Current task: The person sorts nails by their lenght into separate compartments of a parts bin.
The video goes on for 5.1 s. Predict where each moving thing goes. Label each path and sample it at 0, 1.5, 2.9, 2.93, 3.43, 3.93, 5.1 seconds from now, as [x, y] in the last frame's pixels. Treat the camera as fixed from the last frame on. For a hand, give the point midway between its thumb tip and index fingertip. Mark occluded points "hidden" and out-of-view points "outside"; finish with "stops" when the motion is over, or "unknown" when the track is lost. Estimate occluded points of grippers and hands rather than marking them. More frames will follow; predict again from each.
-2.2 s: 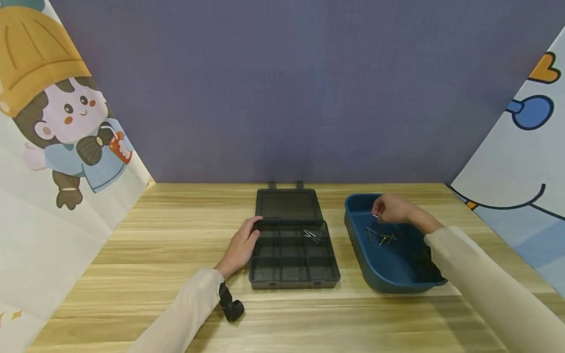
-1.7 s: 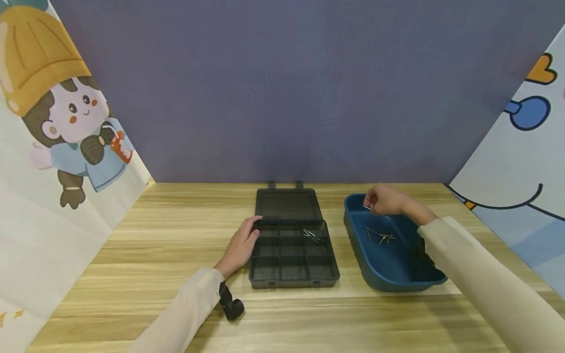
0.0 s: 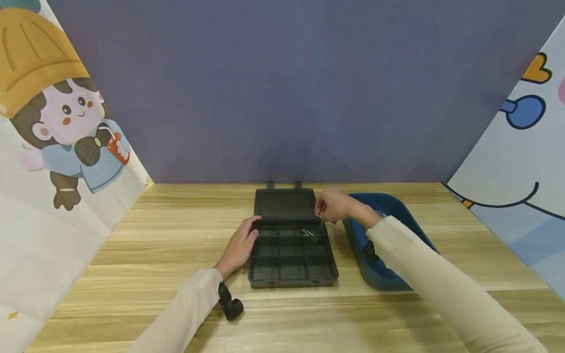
right hand: [323, 217] [317, 222] [363, 220] [363, 221] [368, 226] [373, 231] [374, 233]

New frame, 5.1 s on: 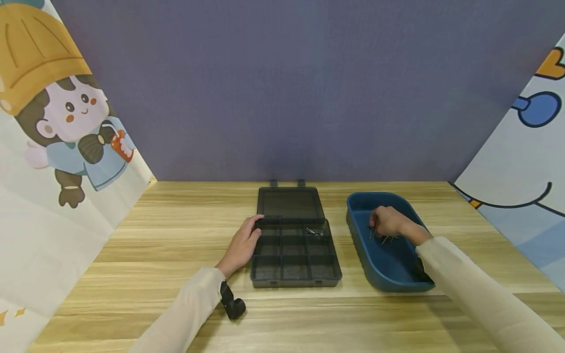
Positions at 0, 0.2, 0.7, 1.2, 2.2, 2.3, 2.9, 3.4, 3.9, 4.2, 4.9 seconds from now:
silver metal nail: hidden [373, 228] [373, 230] [372, 222] [368, 216] [366, 217] [348, 218] [335, 224] [327, 230] stops
right hand: [379, 233] [380, 232] [379, 232] [378, 225] [374, 220] [371, 221] [354, 222] [342, 227] [335, 233] stops

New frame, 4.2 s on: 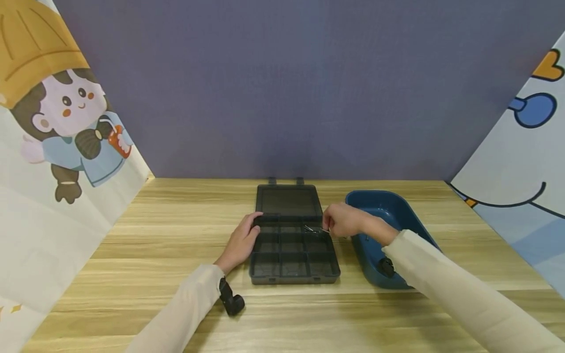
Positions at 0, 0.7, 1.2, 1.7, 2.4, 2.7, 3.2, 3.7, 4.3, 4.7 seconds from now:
right hand: [334, 233] [333, 233] [328, 229] [322, 228] [327, 221] [338, 216] [361, 219] [378, 230] [384, 237] [382, 236]

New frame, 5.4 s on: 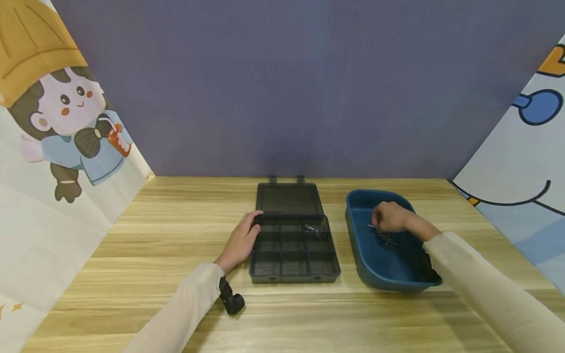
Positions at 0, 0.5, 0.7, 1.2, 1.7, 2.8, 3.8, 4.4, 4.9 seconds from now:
silver metal nail: [373, 227] [371, 221] [366, 220] [349, 219] [326, 226] [327, 248] stops
right hand: [381, 229] [378, 224] [373, 222] [353, 221] [334, 228] [326, 235] [368, 224] [385, 229] [389, 236]

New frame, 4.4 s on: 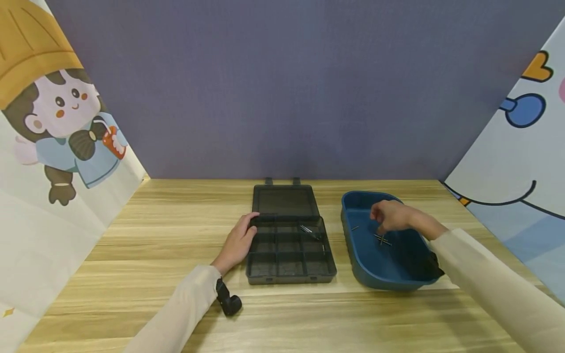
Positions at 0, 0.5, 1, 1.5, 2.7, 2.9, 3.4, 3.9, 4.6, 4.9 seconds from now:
long silver metal nail: hidden hidden hidden hidden hidden hidden [366, 225] [366, 215] [346, 215] [336, 220]
right hand: [379, 229] [383, 235] [380, 235] [381, 238] [368, 227] [372, 232] [370, 227] [371, 217] [351, 218] [342, 222]

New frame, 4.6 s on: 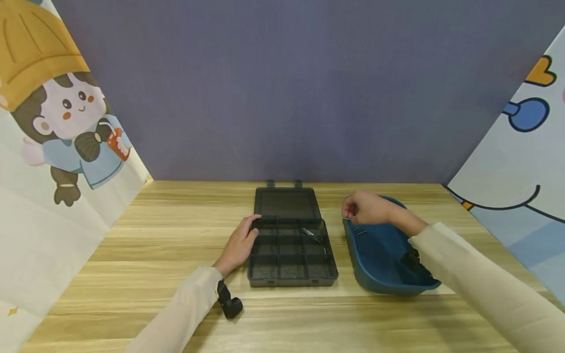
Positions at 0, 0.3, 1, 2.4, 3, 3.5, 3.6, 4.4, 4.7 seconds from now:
long silver metal nail: [348, 218] [338, 223] [319, 238] [312, 248] stops
right hand: [353, 220] [343, 225] [326, 241] [363, 226] [368, 231] [368, 234] [368, 235] [371, 231] [367, 230]

